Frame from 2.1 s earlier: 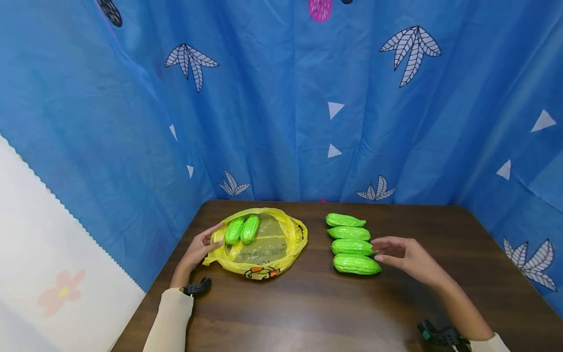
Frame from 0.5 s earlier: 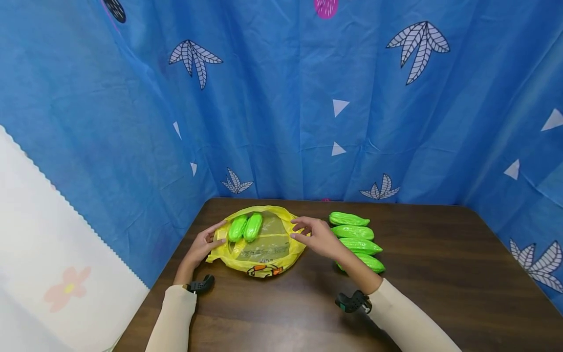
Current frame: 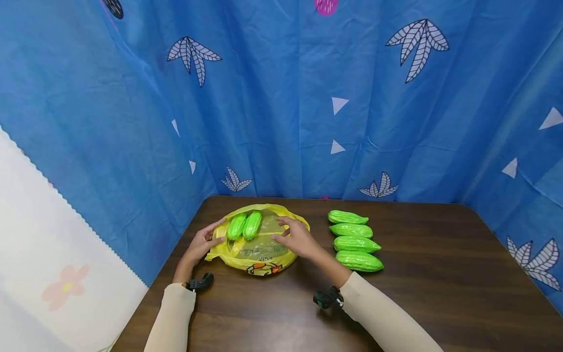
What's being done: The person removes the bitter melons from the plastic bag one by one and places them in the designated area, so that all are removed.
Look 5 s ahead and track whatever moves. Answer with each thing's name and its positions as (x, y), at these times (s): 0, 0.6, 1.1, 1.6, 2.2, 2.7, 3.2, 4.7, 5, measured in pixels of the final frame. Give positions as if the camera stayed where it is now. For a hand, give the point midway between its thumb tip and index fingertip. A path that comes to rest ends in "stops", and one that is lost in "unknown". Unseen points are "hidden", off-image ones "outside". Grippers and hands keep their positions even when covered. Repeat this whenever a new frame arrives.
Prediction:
right hand: (271, 229) (258, 229) (254, 230) (248, 228) (245, 229) (245, 228) (248, 227) (259, 228) (260, 229)

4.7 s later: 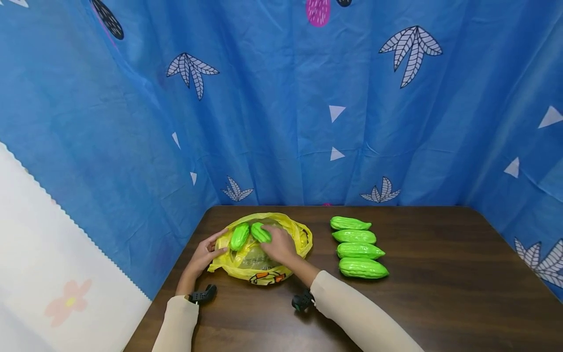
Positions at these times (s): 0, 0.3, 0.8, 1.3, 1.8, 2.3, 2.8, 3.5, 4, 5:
green bitter melon: (260, 233) (263, 235) (266, 238) (274, 238) (286, 242) (298, 247) (310, 255) (328, 264) (338, 271) (356, 281)
right hand: (261, 236) (262, 238) (266, 242) (276, 243) (289, 248) (304, 255) (319, 262) (339, 269) (353, 275) (372, 282)

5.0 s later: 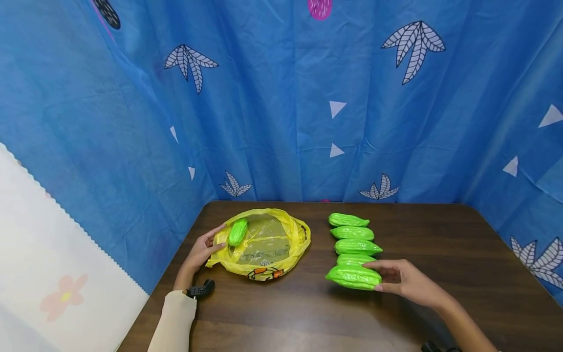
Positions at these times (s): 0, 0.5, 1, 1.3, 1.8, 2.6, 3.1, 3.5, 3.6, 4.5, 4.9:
right hand: (369, 279) (375, 281) (377, 281) (378, 282) (379, 282) (381, 282) (382, 280) (389, 268) (389, 266) (344, 259) (314, 253)

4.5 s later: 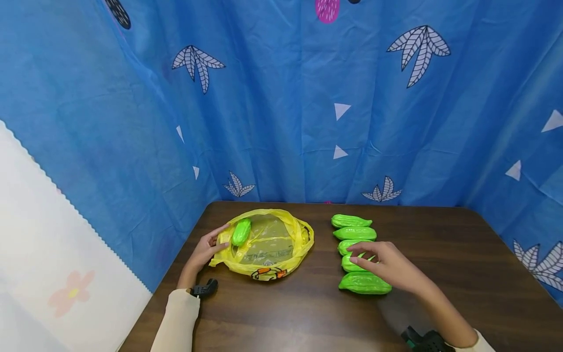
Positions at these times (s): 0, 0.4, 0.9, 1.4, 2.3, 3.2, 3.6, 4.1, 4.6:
right hand: (349, 259) (319, 253) (288, 242) (263, 239) (249, 235) (241, 232) stops

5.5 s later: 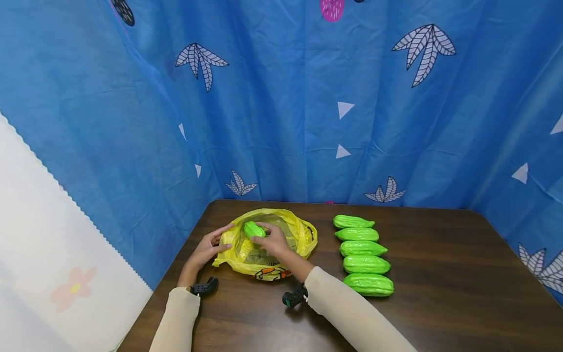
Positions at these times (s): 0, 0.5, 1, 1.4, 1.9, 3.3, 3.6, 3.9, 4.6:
green bitter melon: (255, 232) (258, 229) (264, 226) (271, 227) (278, 233) (301, 253) (307, 260) (315, 266) (334, 279)
right hand: (251, 233) (258, 230) (267, 228) (276, 229) (284, 235) (312, 257) (319, 265) (327, 271) (347, 283)

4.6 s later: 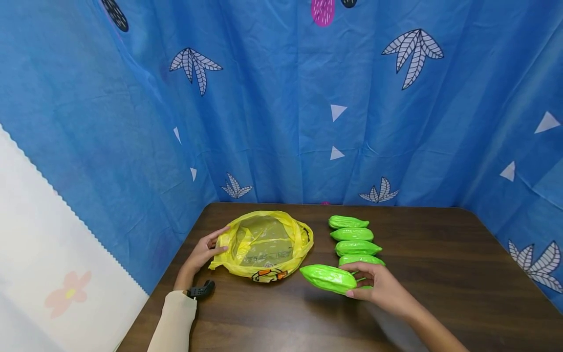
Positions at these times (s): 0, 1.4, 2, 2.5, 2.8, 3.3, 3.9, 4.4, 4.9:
green bitter melon: (329, 279) (356, 307) (364, 312) (368, 313) (368, 312) (368, 309) stops
left hand: (226, 239) (226, 239) (225, 239) (226, 238) (226, 238) (226, 238) (225, 237) (222, 234) (213, 229)
right hand: (342, 282) (373, 309) (381, 313) (385, 315) (386, 315) (386, 312) (386, 309) (388, 309) (394, 299)

